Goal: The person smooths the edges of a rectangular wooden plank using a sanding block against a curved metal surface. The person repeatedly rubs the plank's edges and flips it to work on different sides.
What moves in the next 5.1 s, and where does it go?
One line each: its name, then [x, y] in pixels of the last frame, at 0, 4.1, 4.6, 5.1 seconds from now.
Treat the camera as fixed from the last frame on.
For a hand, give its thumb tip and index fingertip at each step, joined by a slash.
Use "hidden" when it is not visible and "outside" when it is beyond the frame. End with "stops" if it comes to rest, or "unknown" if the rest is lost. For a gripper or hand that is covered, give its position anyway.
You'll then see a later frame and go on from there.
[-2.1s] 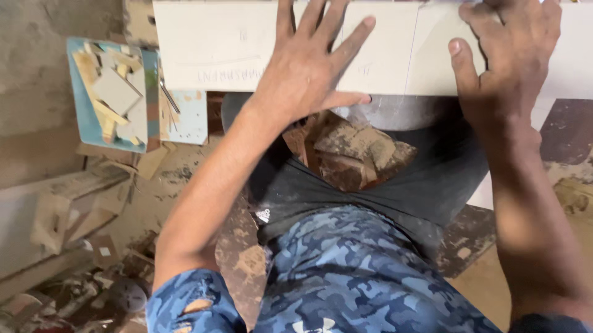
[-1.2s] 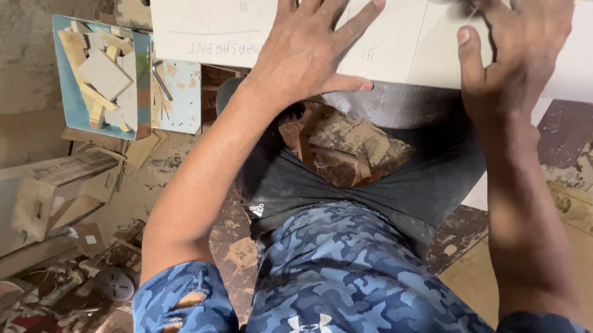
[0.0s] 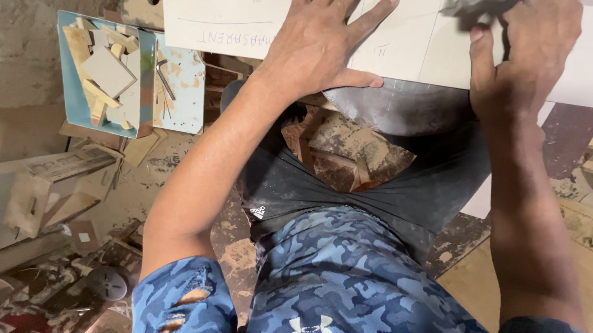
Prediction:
white rectangular plank with handwriting: [296, 26] [310, 15] [317, 10] hidden
white rectangular plank with pencil lines: [547, 56] [577, 37] outside [515, 47]
right hand: [489, 47]/[494, 26] [506, 30]/[517, 7] [499, 31]/[522, 2] [474, 101]/[496, 33]

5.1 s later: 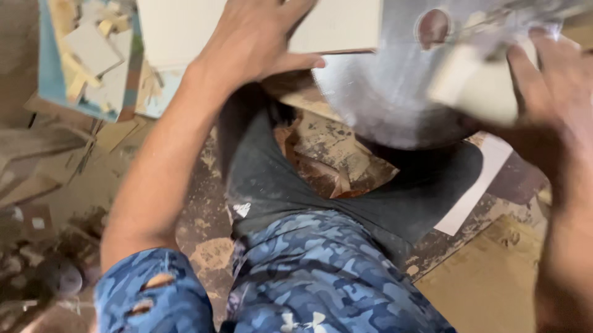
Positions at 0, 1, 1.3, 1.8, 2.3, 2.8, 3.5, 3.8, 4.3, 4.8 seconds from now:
white rectangular plank with pencil lines: [519, 88] [172, 180] [283, 127] [383, 72] [382, 57] [375, 52] [376, 46] [375, 46] [371, 42] [378, 45]
right hand: [476, 128]/[506, 73] [195, 134]/[193, 93] [356, 129]/[377, 87] [449, 92]/[462, 60] [457, 78]/[461, 51] [455, 76]/[459, 46] [457, 64]/[461, 39] [455, 63]/[460, 42] stops

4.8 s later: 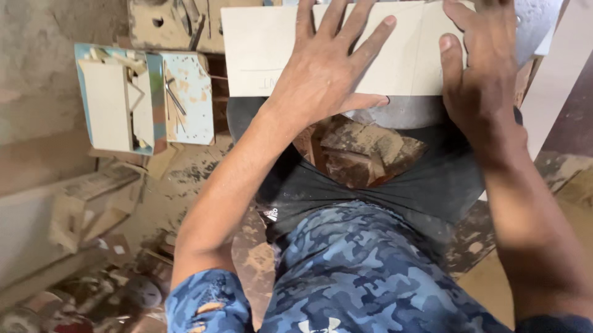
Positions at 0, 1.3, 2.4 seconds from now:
white rectangular plank with pencil lines: [352, 51] [349, 43] [341, 42]
left hand: [378, 102]/[390, 16] [377, 101]/[392, 13] [374, 97]/[384, 3]

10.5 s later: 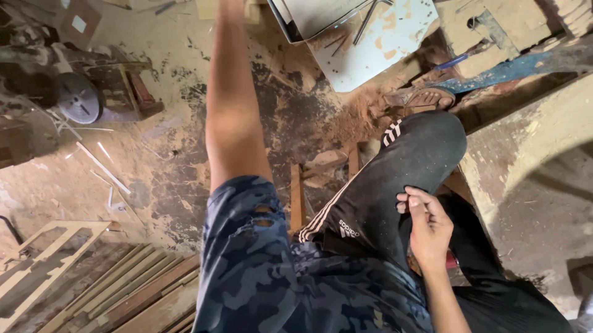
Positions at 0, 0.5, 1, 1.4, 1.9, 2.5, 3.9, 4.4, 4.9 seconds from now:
long white plank with section marks: hidden hidden hidden [556, 279] [523, 303] outside outside outside outside
right hand: [415, 200]/[409, 191] [421, 217]/[415, 209] [464, 250]/[459, 243] [552, 307]/[551, 304] [469, 301]/[494, 326] outside outside outside outside

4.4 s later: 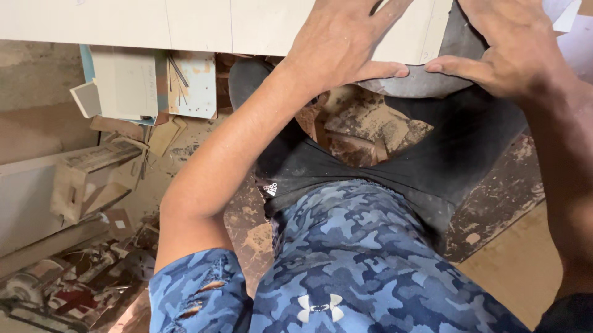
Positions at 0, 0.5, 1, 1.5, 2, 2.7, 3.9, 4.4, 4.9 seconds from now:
long white plank with section marks: [195, 22] [198, 21] [196, 17] [192, 9] [189, 1] outside [191, 1] outside [205, 9]
right hand: [441, 65]/[464, 1] [432, 64]/outside [434, 64]/outside [435, 63]/outside [431, 65]/outside [441, 71]/outside [439, 65]/outside [439, 61]/outside [446, 65]/outside

